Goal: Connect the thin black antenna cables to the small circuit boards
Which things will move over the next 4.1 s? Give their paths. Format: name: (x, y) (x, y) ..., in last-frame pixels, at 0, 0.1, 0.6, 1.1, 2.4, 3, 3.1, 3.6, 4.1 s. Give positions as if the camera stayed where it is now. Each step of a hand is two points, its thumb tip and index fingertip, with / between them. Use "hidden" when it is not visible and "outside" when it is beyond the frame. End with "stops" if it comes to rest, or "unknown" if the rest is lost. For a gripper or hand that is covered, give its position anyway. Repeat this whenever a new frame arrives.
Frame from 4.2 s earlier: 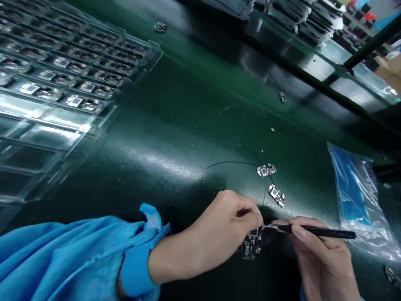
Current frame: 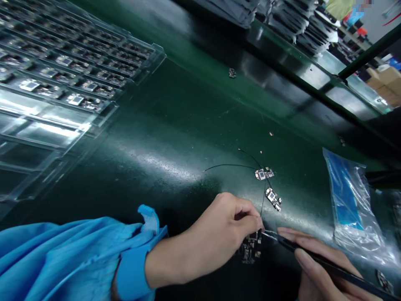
black tweezers: (323, 263) (324, 262) (323, 261) hidden (316, 243) (316, 243) (316, 243) stops

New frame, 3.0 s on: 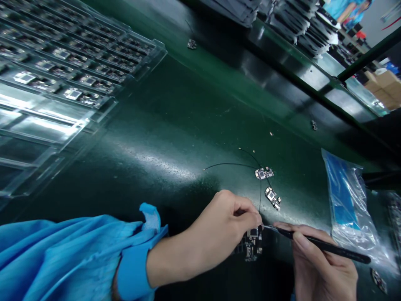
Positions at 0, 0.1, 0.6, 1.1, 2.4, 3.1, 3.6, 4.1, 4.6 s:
black tweezers: (315, 242) (315, 242) (315, 242) (317, 244) (324, 247) stops

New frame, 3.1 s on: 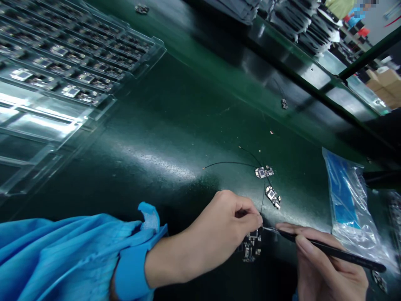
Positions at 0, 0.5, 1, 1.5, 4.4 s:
right hand: (294, 241)/(300, 233) (294, 240)/(297, 234) (293, 240)/(297, 234) (293, 240)/(297, 233) (296, 247)/(287, 264)

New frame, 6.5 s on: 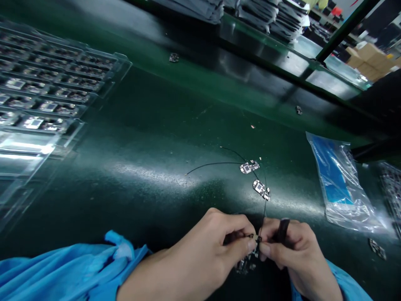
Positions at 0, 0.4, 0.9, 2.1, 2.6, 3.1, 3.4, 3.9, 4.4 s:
black tweezers: (281, 234) (284, 232) (280, 232) (276, 232) (276, 231) (275, 245) (277, 231) (276, 232) (283, 230)
small circuit board with black antenna cable: (251, 253) (251, 249) (251, 248) (250, 247) (249, 249) (254, 238) (252, 246) (252, 244) (257, 240)
left hand: (256, 239)/(252, 263) (256, 236)/(258, 261) (256, 236)/(252, 260) (252, 235)/(249, 258) (253, 235)/(253, 257) (250, 239)/(256, 255) (254, 233)/(248, 259) (253, 232)/(247, 256) (257, 233)/(256, 256)
right hand: (255, 245)/(261, 257) (259, 242)/(258, 246) (257, 241)/(259, 256) (256, 243)/(261, 254) (254, 240)/(257, 253) (257, 240)/(253, 257) (255, 235)/(261, 256) (255, 236)/(263, 260) (259, 234)/(263, 253)

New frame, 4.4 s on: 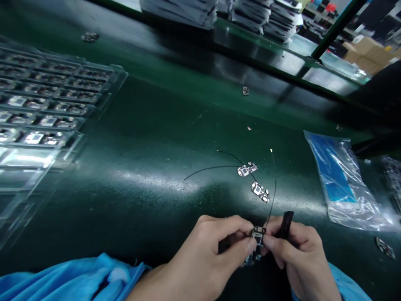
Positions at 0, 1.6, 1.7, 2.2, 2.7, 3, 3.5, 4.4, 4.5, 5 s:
black tweezers: (283, 232) hidden (323, 221) (338, 210) (337, 215) (280, 202) (270, 225) (287, 219) (288, 219) (293, 219)
small circuit board with black antenna cable: (256, 243) (200, 78) stops
small circuit board with black antenna cable: (260, 191) (260, 191) (260, 191) (264, 192) (263, 191) (257, 205) (253, 212) (257, 235) (256, 234) (256, 238)
left hand: (256, 236)/(256, 260) (243, 245)/(243, 226) (240, 247)/(243, 228) (254, 190)/(258, 184) (255, 180)/(265, 189) (254, 185)/(264, 191) (257, 200)/(257, 203) (262, 234)/(263, 220) (263, 233)/(265, 223) (263, 239)/(268, 233)

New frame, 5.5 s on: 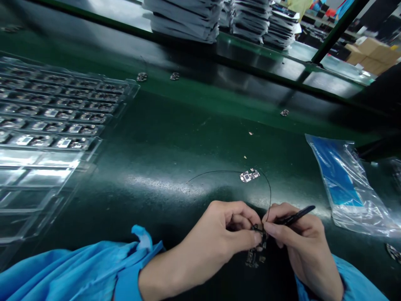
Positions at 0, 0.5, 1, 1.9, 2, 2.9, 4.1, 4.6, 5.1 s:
black tweezers: (288, 222) (291, 227) (293, 224) (289, 226) (289, 227) (291, 222) (280, 227) stops
small circuit board with black antenna cable: (256, 245) (254, 249) (257, 245) (254, 242) (254, 243) (250, 250) (248, 241) (248, 242) (251, 249)
left hand: (265, 236)/(265, 236) (274, 244)/(265, 241) (265, 231)/(278, 248) (264, 227)/(267, 238) (264, 227)/(268, 238) (265, 236)/(262, 247) (255, 217)/(255, 232) (255, 218)/(253, 235) (257, 219)/(253, 236)
right hand: (263, 223)/(265, 226) (263, 224)/(264, 232) (265, 220)/(268, 230) (261, 226)/(262, 231) (261, 227)/(263, 231) (268, 220)/(269, 232) (254, 230)/(255, 240) (255, 231)/(258, 243) (256, 235)/(256, 244)

